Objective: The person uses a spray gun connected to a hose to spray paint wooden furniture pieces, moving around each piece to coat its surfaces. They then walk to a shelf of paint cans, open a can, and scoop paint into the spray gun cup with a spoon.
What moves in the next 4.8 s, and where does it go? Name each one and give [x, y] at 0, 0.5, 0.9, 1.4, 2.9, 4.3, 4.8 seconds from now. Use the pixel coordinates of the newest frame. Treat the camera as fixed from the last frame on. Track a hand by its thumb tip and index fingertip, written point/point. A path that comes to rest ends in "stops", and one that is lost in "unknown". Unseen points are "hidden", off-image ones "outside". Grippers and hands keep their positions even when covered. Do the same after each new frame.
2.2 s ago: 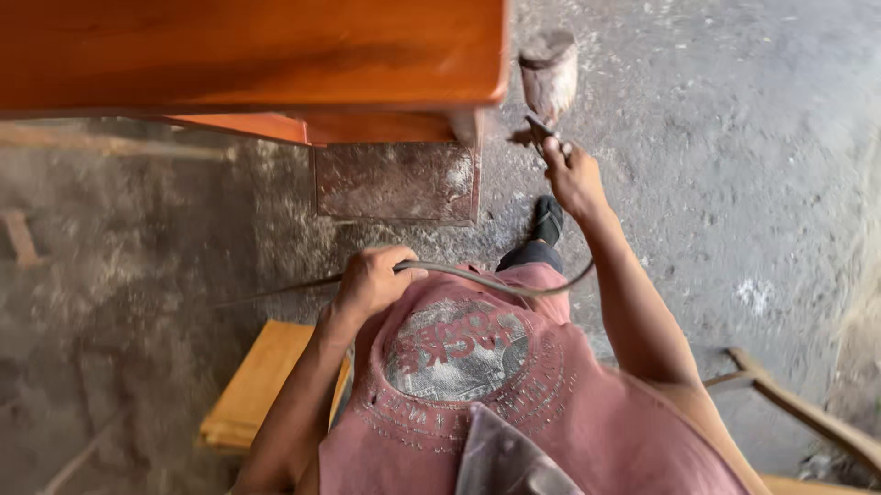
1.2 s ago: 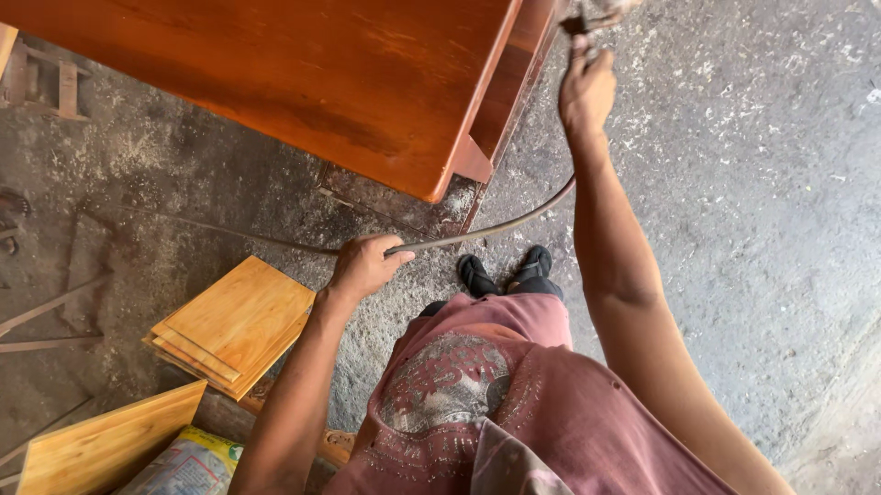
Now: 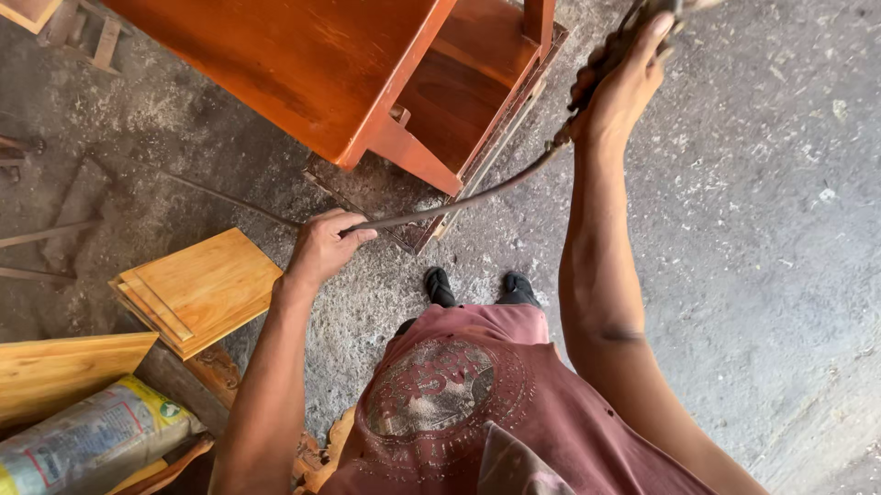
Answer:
metal spray gun with paint cup: [636, 25] [523, 181] [541, 179] [515, 208] outside [565, 178] [598, 185]
dark air hose: [399, 220] [401, 281] [371, 290] [382, 320] [430, 218] [350, 257] [435, 252]
left hand: [376, 235]/[367, 225] [391, 286]/[386, 279] [363, 297]/[360, 291] [371, 319]/[369, 315] [413, 228]/[409, 216] [507, 259]/[529, 251] [445, 267]/[445, 236]
right hand: [670, 22]/[612, 51] [521, 303]/[515, 263] [539, 287]/[502, 251] [523, 214]/[501, 237] [676, 65]/[619, 70] [516, 249]/[513, 244] [537, 237]/[543, 190]

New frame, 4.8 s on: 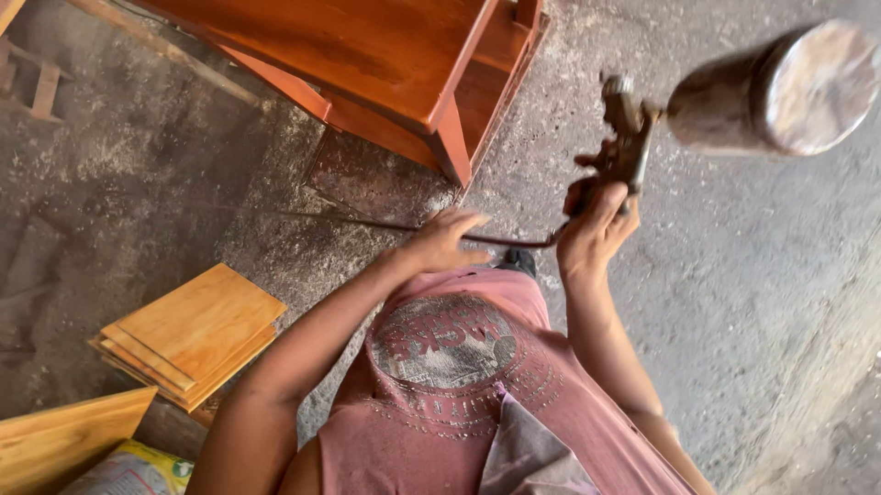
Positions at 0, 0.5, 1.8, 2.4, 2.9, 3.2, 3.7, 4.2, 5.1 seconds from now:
metal spray gun with paint cup: [674, 121] [614, 83] [614, 91] outside [629, 245] [699, 135] [681, 92] outside outside
dark air hose: [475, 238] [438, 230] [447, 239] [455, 212] [456, 284] [458, 286] [473, 286] [496, 213] [427, 217]
left hand: [489, 251]/[482, 220] [426, 236]/[404, 238] [423, 245]/[403, 248] [441, 222]/[421, 223] [455, 293]/[446, 286] [452, 296]/[439, 292] [463, 295]/[450, 294] [492, 221]/[481, 220] [398, 197]/[391, 233]
right hand: [621, 184]/[605, 143] [572, 141]/[578, 134] [574, 155]/[579, 146] [730, 58]/[687, 58] [663, 344]/[609, 278] [738, 219]/[649, 203] [726, 129]/[642, 147] outside/[641, 38] outside

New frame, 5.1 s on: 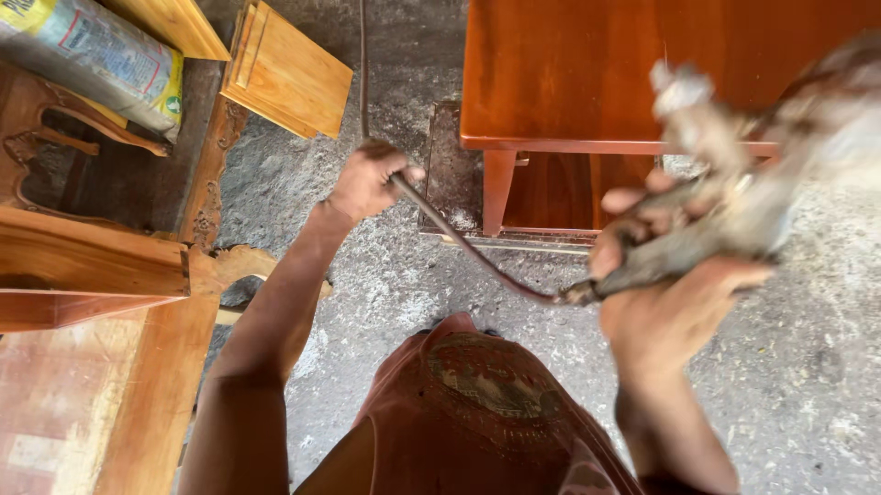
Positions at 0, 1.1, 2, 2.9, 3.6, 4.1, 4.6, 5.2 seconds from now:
metal spray gun with paint cup: [750, 172] [695, 201] [507, 266] [468, 271] [460, 301] [477, 332] [490, 302] [532, 269]
dark air hose: [420, 203] [429, 228] [376, 208] [349, 147] [350, 144] [363, 157] [360, 189] [414, 246]
red-brown wooden side table: [619, 89] [619, 89] [619, 89] [580, 151] [525, 158] [528, 155] stops
left hand: [425, 175]/[396, 181] [425, 202]/[408, 210] [486, 87]/[513, 101] [522, 69]/[569, 87] [469, 80]/[520, 92] unknown
right hand: [767, 268]/[677, 210] [612, 277]/[619, 226] [438, 273]/[469, 255] [406, 271]/[441, 263] [404, 293]/[445, 288] [418, 320]/[455, 317] [425, 296]/[464, 286] [497, 329]/[488, 277]

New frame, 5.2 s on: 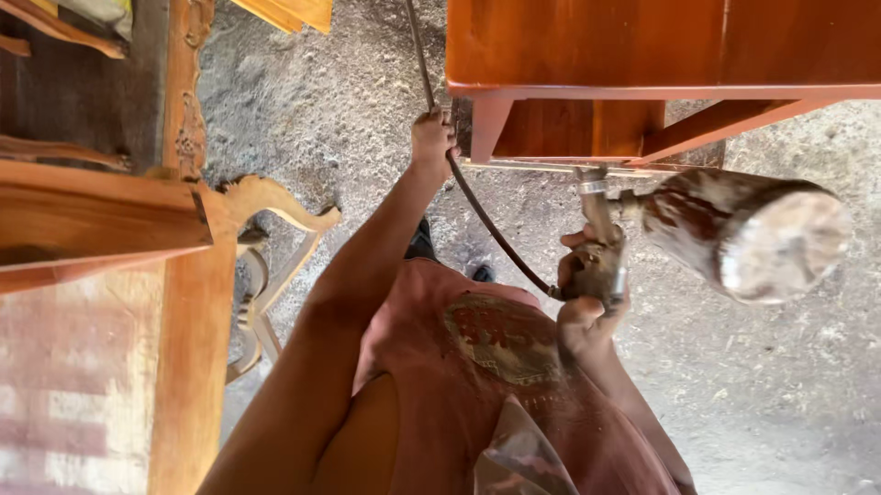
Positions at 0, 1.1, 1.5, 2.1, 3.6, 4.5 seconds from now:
metal spray gun with paint cup: [658, 227] [644, 180] [676, 198] [633, 190] [651, 199] [663, 197]
dark air hose: [457, 176] [466, 188] [484, 192] [485, 202] [480, 207] [475, 202]
left hand: [441, 98]/[447, 112] [440, 135]/[444, 144] [452, 129]/[459, 136] [459, 135]/[460, 140] [452, 138]/[455, 145] [442, 135]/[438, 142]
right hand: [613, 297]/[589, 231] [621, 261]/[587, 228] [661, 289]/[620, 229] [628, 258]/[592, 236] [650, 277]/[602, 253] [660, 243]/[612, 223]

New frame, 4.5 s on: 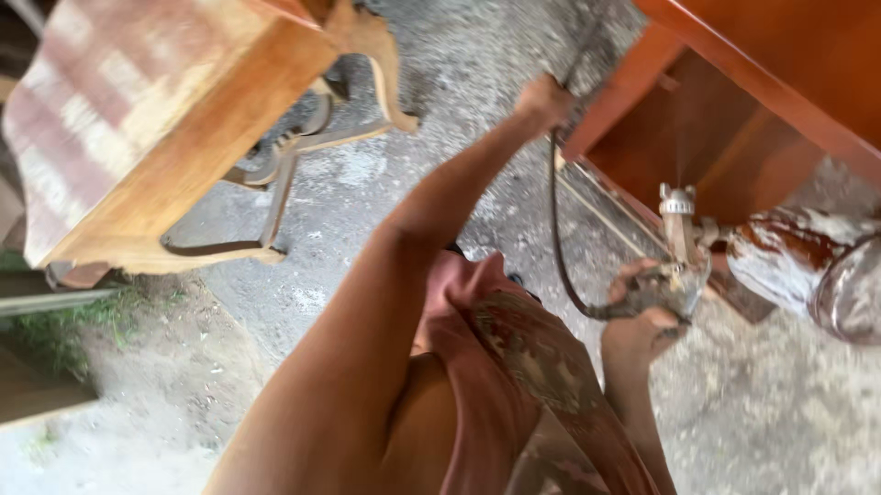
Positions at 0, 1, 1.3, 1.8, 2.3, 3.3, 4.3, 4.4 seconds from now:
metal spray gun with paint cup: [723, 261] [550, 15] [502, 41] outside [470, 67] outside outside outside
dark air hose: [553, 172] outside outside outside outside outside outside outside
left hand: [577, 92]/[566, 99] [474, 114]/[480, 116] [415, 122]/[421, 125] [400, 137]/[404, 141] [397, 127]/[403, 130] outside/[384, 27] outside outside
right hand: [689, 295]/[657, 260] [512, 106]/[517, 71] [499, 93]/[504, 62] [509, 68]/[514, 42] [491, 106]/[490, 84] outside outside outside

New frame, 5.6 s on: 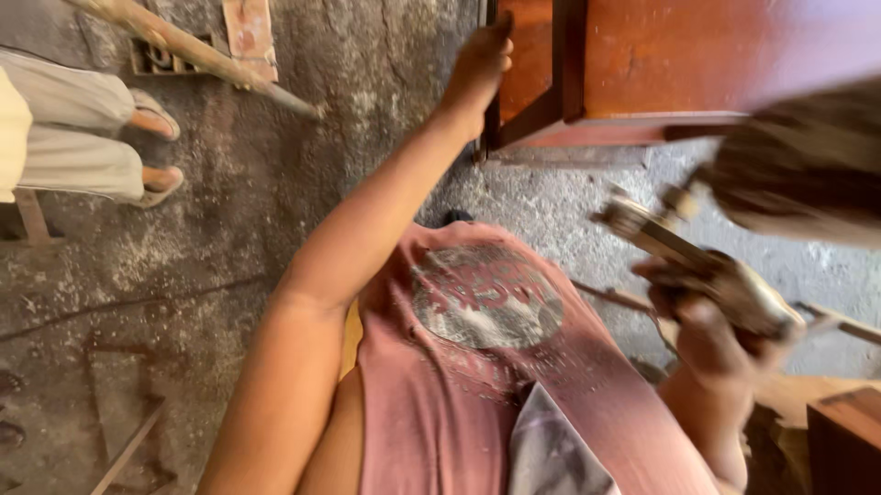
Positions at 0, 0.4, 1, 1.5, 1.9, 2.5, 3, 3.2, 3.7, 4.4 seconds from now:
metal spray gun with paint cup: [716, 220] [791, 270] [780, 283] outside outside outside outside outside outside outside
dark air hose: [592, 292] [604, 338] [603, 350] [717, 326] [801, 349] [765, 267] [806, 274] [790, 279] [781, 290] [760, 283]
red-brown wooden side table: [688, 66] [760, 20] outside outside outside stops
left hand: [511, 0]/[508, 49] outside/[579, 10] outside outside [547, 155]/[534, 89] [677, 291]/[661, 278] [687, 278]/[677, 264] [677, 279]/[670, 263] [667, 288]/[665, 276] [659, 279]/[658, 268]
right hand: [692, 302]/[691, 261] [737, 329]/[733, 293] [719, 327]/[731, 293] outside outside outside outside outside outside outside

